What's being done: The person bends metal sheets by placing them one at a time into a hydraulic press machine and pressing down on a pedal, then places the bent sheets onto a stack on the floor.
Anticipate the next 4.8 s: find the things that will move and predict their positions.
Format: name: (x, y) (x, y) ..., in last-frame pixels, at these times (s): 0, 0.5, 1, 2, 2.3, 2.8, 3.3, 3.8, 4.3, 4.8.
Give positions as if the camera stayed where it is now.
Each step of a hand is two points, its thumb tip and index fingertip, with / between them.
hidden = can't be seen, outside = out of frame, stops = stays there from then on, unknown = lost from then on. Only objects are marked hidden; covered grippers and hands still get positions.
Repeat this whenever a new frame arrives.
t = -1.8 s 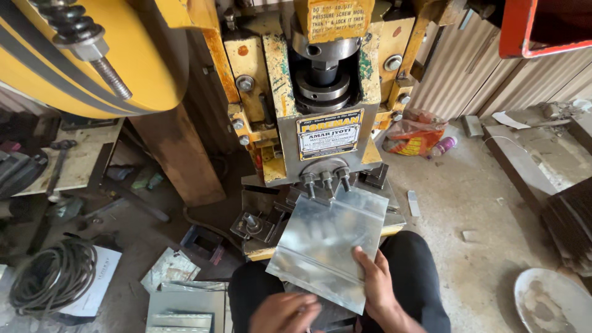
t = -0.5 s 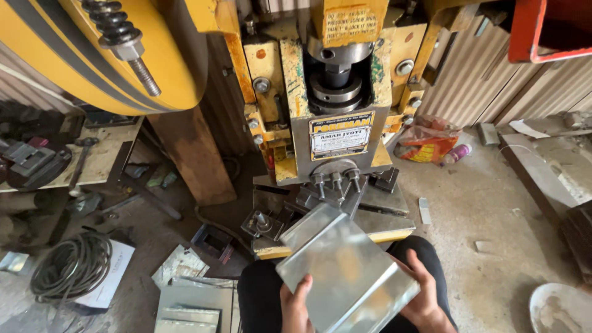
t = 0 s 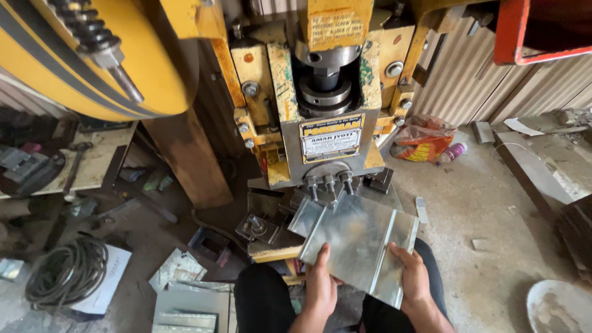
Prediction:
ribbed galvanized metal sheet: (356, 243) (360, 238) (361, 280) (334, 243) (338, 237) (342, 273) (355, 262) (355, 240) (358, 236) (343, 251)
left hand: (323, 246)/(328, 244) (328, 232)/(329, 235) (262, 278)/(313, 260) (303, 262)/(306, 242) (306, 257)/(306, 240) (269, 265)/(298, 251) (307, 258)/(309, 250) (313, 235)/(313, 232) (317, 233)/(312, 228) (304, 259)/(297, 250)
right hand: (394, 246)/(385, 243) (399, 235)/(391, 234) (409, 260)/(393, 261) (368, 236)/(368, 228) (371, 232)/(369, 223) (375, 259)/(364, 250) (433, 270)/(393, 262) (400, 240)/(389, 240) (403, 236)/(394, 236) (384, 261)/(378, 254)

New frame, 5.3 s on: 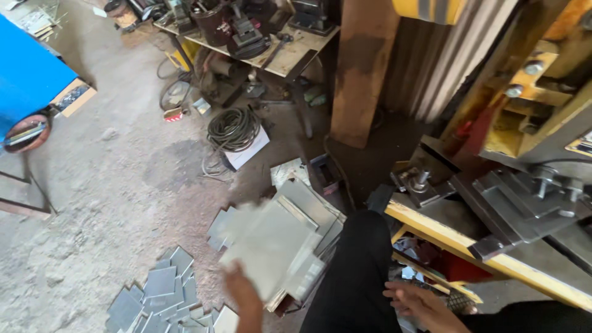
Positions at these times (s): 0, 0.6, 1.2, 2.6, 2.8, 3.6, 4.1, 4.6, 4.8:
ribbed galvanized metal sheet: (327, 210) (327, 210) (288, 225) outside (584, 285) (577, 233) (577, 239) (569, 246) (571, 247)
left hand: (232, 261)/(234, 252) (269, 237)/(246, 222) (316, 263)/(288, 234) (450, 307)/(472, 314) (437, 248)/(460, 245) (463, 265)/(500, 260) (471, 254)/(506, 250) (472, 253)/(498, 249) (476, 252)/(501, 248)
right hand: (401, 285)/(392, 288) (415, 283)/(405, 286) (414, 288)/(406, 292) outside/(541, 314) (525, 321)/(525, 308) (545, 245)/(546, 237) (548, 246)/(550, 238) (547, 244)/(549, 235) (545, 242)/(547, 235)

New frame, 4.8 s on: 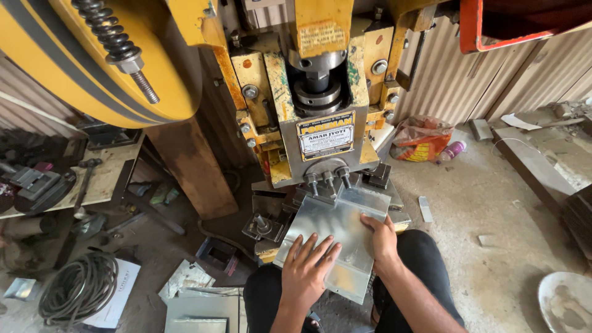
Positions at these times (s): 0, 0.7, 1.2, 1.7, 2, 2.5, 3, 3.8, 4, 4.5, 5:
ribbed galvanized metal sheet: (335, 240) (344, 274) (356, 273) (356, 239) (357, 236) (363, 269) (348, 262) (339, 236) (347, 265) (342, 257) (354, 239)
left hand: (329, 259)/(338, 245) (281, 265)/(292, 261) (342, 294)/(327, 275) (325, 236)/(321, 231) (324, 235)/(319, 230) (270, 272)/(313, 258) (313, 294)/(307, 267) (313, 255)/(307, 239) (266, 279)/(307, 255) (295, 261)/(299, 252) (318, 240)/(315, 233)
right hand: (364, 217)/(364, 210) (374, 243)/(365, 236) (424, 274)/(399, 268) (392, 236)/(387, 233) (392, 232)/(387, 232) (396, 249)/(383, 250) (397, 257)/(378, 251) (372, 220)/(363, 219) (381, 245)/(371, 241) (416, 230)/(373, 234) (396, 236)/(384, 237)

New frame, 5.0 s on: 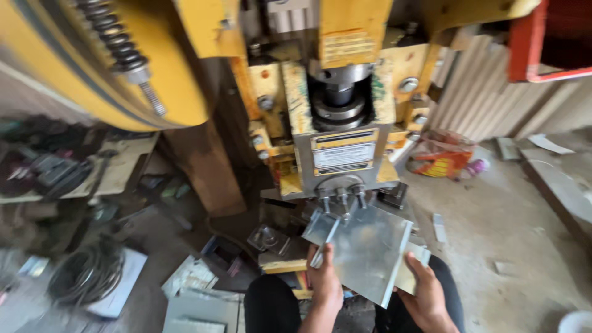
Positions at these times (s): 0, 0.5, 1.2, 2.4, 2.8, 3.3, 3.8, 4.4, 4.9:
ribbed galvanized metal sheet: (364, 250) (367, 241) (165, 331) hidden hidden hidden hidden hidden hidden
ribbed galvanized metal sheet: (188, 312) (188, 312) (188, 312) (188, 312) outside (194, 284) (324, 292) (363, 262) (348, 247)
left hand: (327, 244)/(324, 236) (330, 232)/(327, 222) outside (182, 326)/(154, 306) (173, 329)/(146, 319) (199, 324)/(212, 299) (278, 274)/(275, 254) (322, 301)/(322, 276) (339, 293)/(355, 264)
right hand: (410, 255)/(397, 253) (411, 251)/(399, 246) (356, 289)/(346, 293) (365, 290)/(352, 294) (386, 298)/(373, 303) (356, 300)/(346, 304) outside/(361, 306) (389, 274)/(389, 258) (384, 246)/(382, 236)

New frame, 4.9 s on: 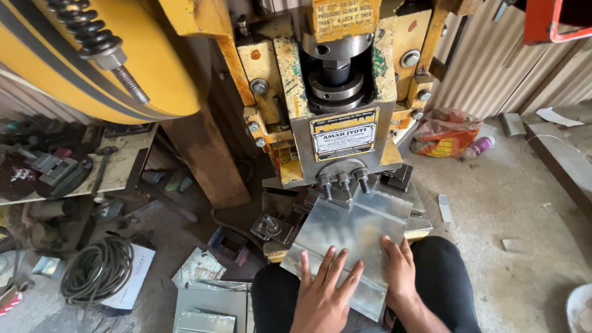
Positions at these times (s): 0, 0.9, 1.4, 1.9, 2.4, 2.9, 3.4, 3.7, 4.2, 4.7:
ribbed galvanized metal sheet: (347, 248) (336, 289) (391, 267) (374, 251) (369, 239) (373, 241) (365, 275) (339, 252) (345, 238) (351, 279)
left hand: (345, 295)/(357, 264) (340, 325)/(341, 301) (353, 303)/(359, 289) (327, 259)/(334, 261) (331, 233)/(331, 234) (331, 233)/(334, 230) (288, 281)/(310, 269) (316, 277)/(312, 257) (318, 260)/(309, 235) (290, 272)/(308, 259)
right hand: (385, 241)/(383, 231) (388, 293)/(377, 287) (395, 300)/(398, 275) (350, 307)/(337, 275) (406, 249)/(399, 246) (408, 248)/(401, 245) (408, 261)/(395, 257) (429, 241)/(391, 243) (378, 232)/(372, 226) (378, 260)/(373, 261)

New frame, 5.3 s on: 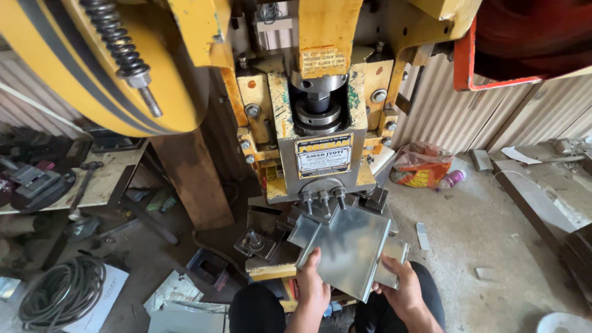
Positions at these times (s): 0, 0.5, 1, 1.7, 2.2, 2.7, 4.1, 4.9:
ribbed galvanized metal sheet: (350, 250) (349, 251) outside outside hidden hidden hidden hidden
ribbed galvanized metal sheet: outside outside outside outside (179, 321) (354, 282) (339, 290) (333, 266)
left hand: (316, 252)/(321, 250) (317, 253)/(316, 250) outside outside outside (351, 332)/(352, 324) (280, 294)/(282, 285) (318, 292)/(314, 272)
right hand: (388, 260)/(376, 263) (385, 255)/(376, 255) (335, 314)/(313, 332) (352, 310)/(344, 316) (328, 320)/outside (407, 316)/(396, 292) (372, 264)/(364, 272) (365, 250)/(361, 244)

